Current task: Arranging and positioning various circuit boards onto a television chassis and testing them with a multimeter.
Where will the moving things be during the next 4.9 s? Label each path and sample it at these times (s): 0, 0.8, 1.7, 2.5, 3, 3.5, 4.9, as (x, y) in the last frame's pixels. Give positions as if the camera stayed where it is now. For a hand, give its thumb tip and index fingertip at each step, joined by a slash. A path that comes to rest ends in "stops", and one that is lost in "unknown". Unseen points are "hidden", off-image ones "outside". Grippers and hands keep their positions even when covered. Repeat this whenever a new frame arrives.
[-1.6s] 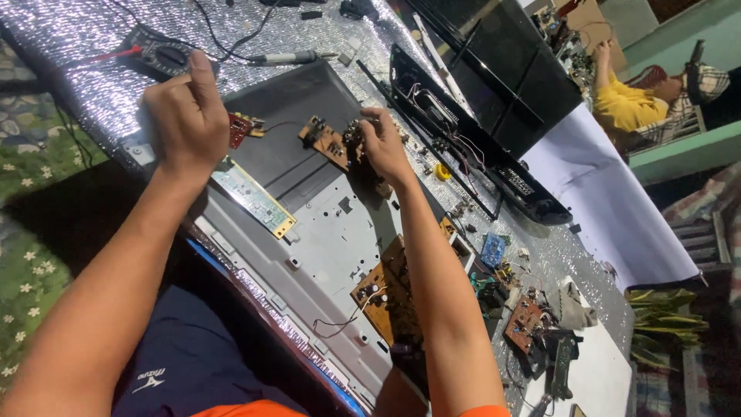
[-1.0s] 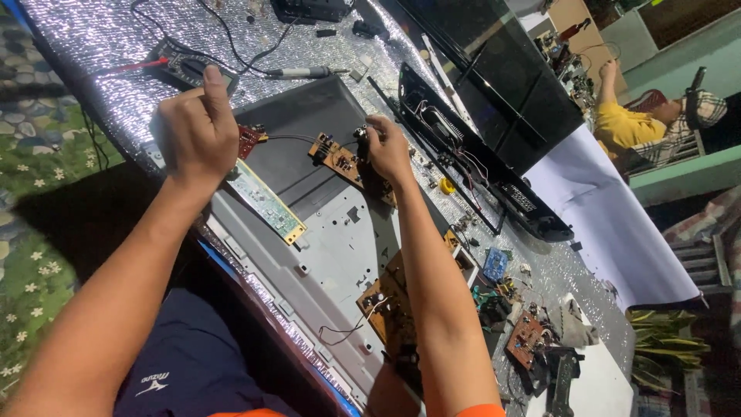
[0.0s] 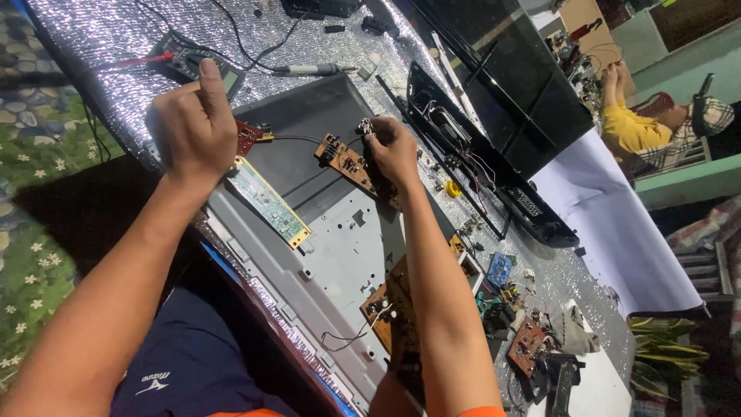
small red circuit board: (245, 137) (241, 138) (238, 140) (235, 142) (231, 143) (229, 145) (127, 230)
long brown circuit board: (353, 167) (350, 167) (351, 167) (351, 165) (349, 164) (351, 164) (279, 264)
small yellow and black circuit board: (264, 134) (259, 135) (262, 135) (259, 135) (259, 135) (257, 136) (158, 232)
black RCA jack block: (368, 127) (364, 136) (364, 136) (367, 131) (361, 155) (359, 159) (293, 277)
left hand: (206, 67)/(218, 135) (201, 70)/(215, 137) (197, 70)/(213, 137) (192, 75)/(213, 139) (184, 77)/(213, 136) (179, 82)/(214, 140) (17, 170)/(121, 226)
right hand: (368, 138)/(371, 122) (373, 138)/(373, 131) (364, 146)/(369, 136) (367, 140)/(374, 129) (365, 164)/(367, 145) (348, 181)/(362, 146) (299, 297)/(300, 256)

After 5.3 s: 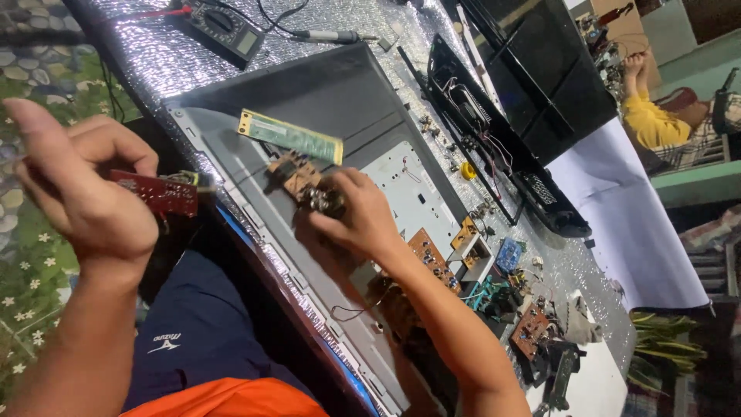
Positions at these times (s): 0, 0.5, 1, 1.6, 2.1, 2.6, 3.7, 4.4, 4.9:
small red circuit board: (159, 193) (194, 191) (259, 171) (278, 209) (265, 210) (266, 207) (264, 205) stops
long brown circuit board: (308, 188) (323, 168) (349, 186) (351, 199) (354, 203) (360, 199) stops
small yellow and black circuit board: (195, 181) (225, 166) (275, 151) hidden hidden hidden (283, 195) stops
black RCA jack block: (324, 200) (329, 170) (356, 168) (360, 209) (366, 221) (346, 243) (347, 232) stops
left hand: (34, 124)/(154, 188) (92, 118)/(195, 178) (205, 108)/(242, 117) (224, 139)/(271, 205) (206, 145)/(257, 204) (206, 143)/(261, 195) (206, 142)/(265, 183) (209, 147)/(256, 127) (203, 147)/(253, 153)
right hand: (307, 219)/(325, 185) (318, 184)/(330, 158) (335, 178)/(351, 154) (349, 218)/(356, 194) (358, 230)/(361, 207) (330, 251)/(339, 224) (321, 250)/(355, 216) (342, 246)/(355, 228) (373, 254)/(381, 201)

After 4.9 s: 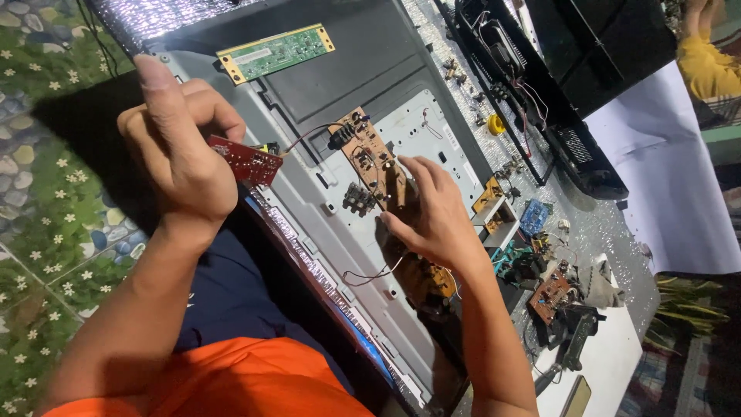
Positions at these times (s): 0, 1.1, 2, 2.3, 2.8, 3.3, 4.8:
small red circuit board: (247, 161) (245, 156) (251, 152) (250, 154) (254, 152) (244, 151) (196, 145)
long brown circuit board: (374, 162) (363, 170) (363, 167) (366, 168) (363, 157) (352, 152) (345, 158)
small yellow and black circuit board: (271, 148) hidden hidden hidden hidden hidden (236, 135)
left hand: (164, 84)/(240, 95) (158, 75)/(226, 108) (171, 76)/(231, 49) (173, 79)/(191, 37) (173, 78)/(244, 85) (167, 80)/(149, 10) (87, 74)/outside
right hand: (385, 218)/(397, 159) (381, 215)/(394, 186) (387, 201)/(393, 180) (394, 185)/(402, 165) (373, 201)/(392, 153) (364, 195)/(380, 158) (357, 177)/(380, 132)

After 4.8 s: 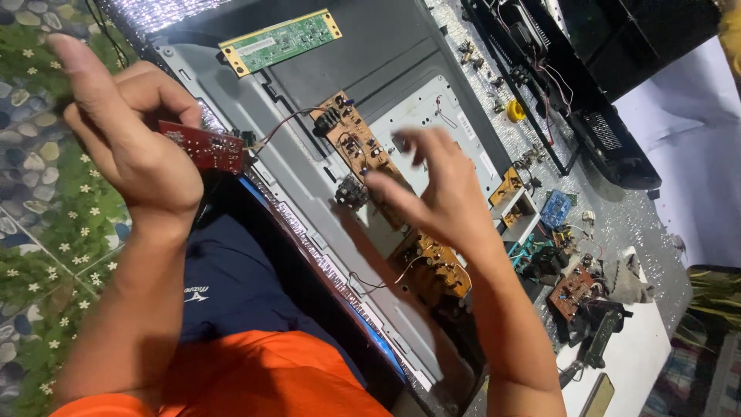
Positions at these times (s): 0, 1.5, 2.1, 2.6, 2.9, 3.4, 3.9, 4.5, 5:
small red circuit board: (206, 149) (178, 158) (187, 176) (289, 269) (300, 281) (254, 247) (260, 106) (283, 43) (286, 62)
long brown circuit board: (365, 156) (365, 156) (365, 156) (365, 156) (365, 156) (365, 156) (367, 191) (356, 190) (348, 185)
long green circuit board: (280, 43) (257, 44) (256, 72) (229, 121) (134, 130) stops
small yellow and black circuit board: (245, 139) (185, 127) (191, 149) (243, 189) (265, 206) (272, 191) (310, 80) (327, 65) (337, 59)
left hand: (104, 84)/(58, 10) outside/(180, 152) (47, 81)/(184, 174) (244, 212)/(274, 253) (263, 214)/(289, 264) (180, 182)/(244, 242) (168, 2)/(256, 96) outside/(251, 17) outside/(255, 34)
right hand: (365, 180)/(389, 134) (303, 70)/(304, 37) (306, 96)/(289, 66) (279, 146)/(247, 112) (285, 168)/(252, 143) (288, 182)/(268, 162) (295, 101)/(322, 74) (338, 79)/(350, 54) (328, 81)/(359, 55)

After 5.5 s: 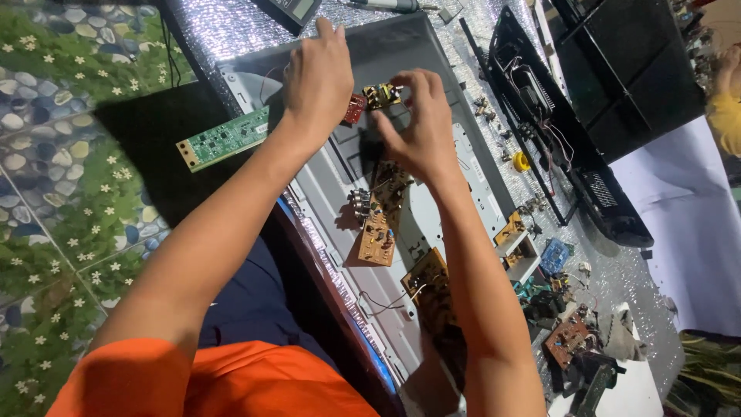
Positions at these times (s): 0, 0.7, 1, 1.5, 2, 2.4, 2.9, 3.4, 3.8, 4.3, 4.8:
small red circuit board: (353, 110) (354, 115) (345, 106) (335, 104) (346, 102) stops
long brown circuit board: (383, 208) (383, 208) (383, 208) (383, 208) (378, 201) (388, 182) (395, 187) (395, 189) (398, 197) (399, 195) (378, 164)
long green circuit board: (230, 138) (255, 143) (304, 145) (307, 136) (311, 138) (319, 133) stops
small yellow and black circuit board: (383, 95) (377, 83) (373, 78) (360, 77) (370, 82) stops
black RCA jack block: (361, 203) (361, 203) (361, 203) (361, 203) (359, 205) (371, 206) (376, 203) (375, 209) (378, 206) (378, 210) (372, 201)
left hand: (342, 31)/(331, 41) (191, 94)/(201, 142) (291, 179)/(294, 220) (336, 182)/(323, 220) (331, 192)/(327, 227) (362, 212)/(354, 233) (373, 215)/(362, 221) (386, 217)/(365, 193) (389, 215)/(368, 194) (388, 203)/(351, 199) (309, 157)/(320, 188)
right hand: (377, 116)/(395, 81) (374, 126)/(367, 101) (361, 122)/(360, 102) (345, 123)/(348, 94) (381, 167)/(390, 136) (367, 239)/(402, 185) (399, 238)/(417, 191) (407, 241)/(424, 202) (407, 249)/(429, 211) (405, 239)/(427, 197) (372, 207)/(373, 188)

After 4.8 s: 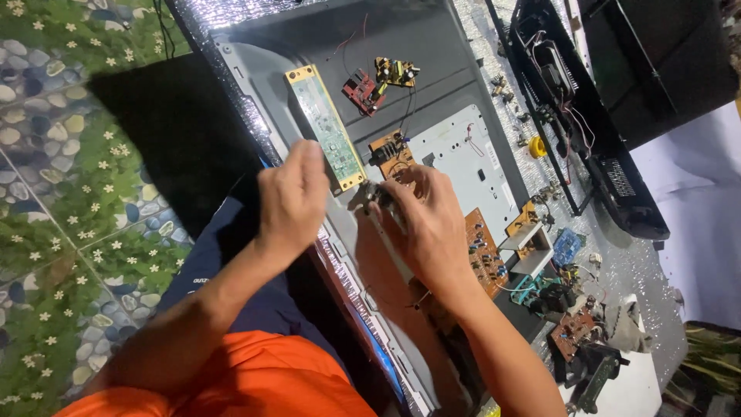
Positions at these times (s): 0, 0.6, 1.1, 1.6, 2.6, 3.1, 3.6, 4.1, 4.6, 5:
black RCA jack block: (380, 197) (371, 179) (375, 194) (381, 199) (379, 192) (376, 192) (375, 199) (375, 204) (372, 206) (374, 201)
left hand: (312, 145)/(322, 179) (316, 144)/(322, 157) (310, 157)/(321, 152) (324, 171)/(341, 137) (314, 172)/(322, 145) (271, 169)/(281, 150) (223, 175)/(222, 165) (229, 199)/(222, 198) stops
right hand: (378, 203)/(382, 183) (368, 182)/(389, 176) (374, 198)/(391, 193) (375, 207)/(392, 196) (371, 196)/(393, 188) (365, 201)/(386, 173) (373, 214)/(373, 180) (377, 224)/(370, 186) (374, 227)/(360, 191) (373, 215)/(364, 184)

